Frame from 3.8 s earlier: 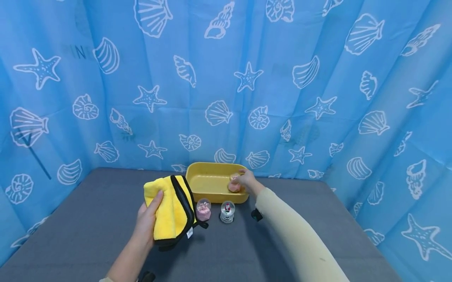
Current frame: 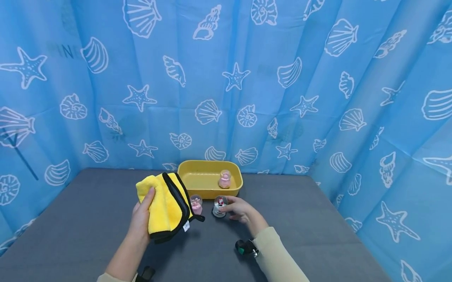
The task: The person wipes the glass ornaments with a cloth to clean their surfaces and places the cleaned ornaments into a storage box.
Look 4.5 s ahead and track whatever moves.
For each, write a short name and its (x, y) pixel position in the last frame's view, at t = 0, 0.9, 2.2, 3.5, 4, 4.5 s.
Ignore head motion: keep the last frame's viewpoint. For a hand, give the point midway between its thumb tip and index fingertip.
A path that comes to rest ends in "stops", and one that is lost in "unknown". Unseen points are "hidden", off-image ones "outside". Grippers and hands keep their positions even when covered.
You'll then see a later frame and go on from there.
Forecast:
yellow cloth with black trim: (165, 206) (168, 207) (181, 208) (190, 215) stops
white-based snow globe with red figure: (220, 207) (224, 204) (220, 200) (207, 208) (203, 201) (205, 200)
left hand: (159, 189) (162, 189) (175, 190) (195, 197) (189, 195) (194, 194)
right hand: (224, 204) (228, 199) (221, 196) (208, 202) (206, 204) (208, 199)

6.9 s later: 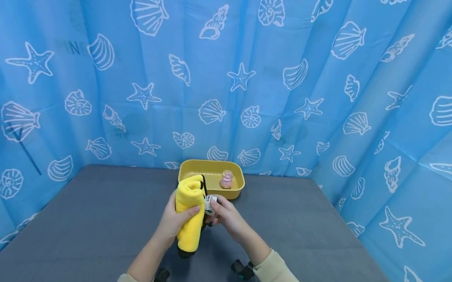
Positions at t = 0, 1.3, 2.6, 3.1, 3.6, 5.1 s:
white-based snow globe with red figure: (209, 204) (210, 207) (212, 206) (210, 209) (205, 214) (206, 205)
right hand: (211, 201) (212, 204) (218, 202) (213, 205) (208, 212) (209, 204)

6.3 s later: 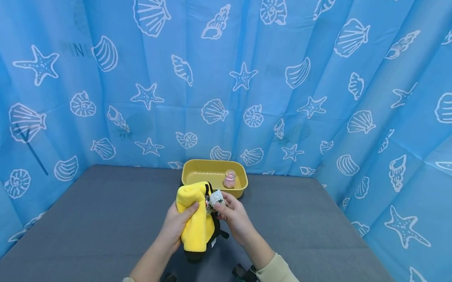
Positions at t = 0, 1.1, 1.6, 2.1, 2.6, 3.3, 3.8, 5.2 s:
yellow cloth with black trim: (196, 219) (200, 209) (200, 211) (198, 206) (202, 210) (202, 211) (201, 212) (197, 210)
white-based snow globe with red figure: (215, 201) (217, 203) (215, 210) (218, 208) (217, 212) (216, 214) (214, 213) (211, 209)
left hand: (200, 199) (206, 193) (209, 193) (203, 188) (209, 191) (211, 192) (206, 191) (200, 192)

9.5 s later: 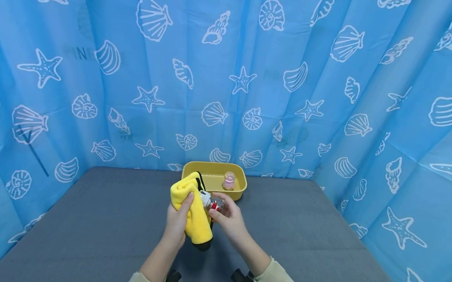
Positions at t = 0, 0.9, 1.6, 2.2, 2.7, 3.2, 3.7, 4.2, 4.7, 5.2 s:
yellow cloth with black trim: (193, 208) (191, 209) (198, 214) (198, 215) (199, 216) (196, 214) (196, 215) (198, 215) (198, 214) (190, 214)
white-based snow globe with red figure: (211, 203) (209, 203) (218, 208) (218, 208) (220, 208) (219, 208) (220, 204) (218, 205) (218, 205) (220, 201)
left hand: (196, 193) (194, 193) (205, 196) (205, 197) (208, 198) (205, 196) (203, 198) (203, 198) (205, 198) (193, 195)
right hand: (214, 202) (215, 201) (225, 206) (225, 205) (226, 205) (226, 204) (228, 201) (226, 197) (223, 195) (227, 192)

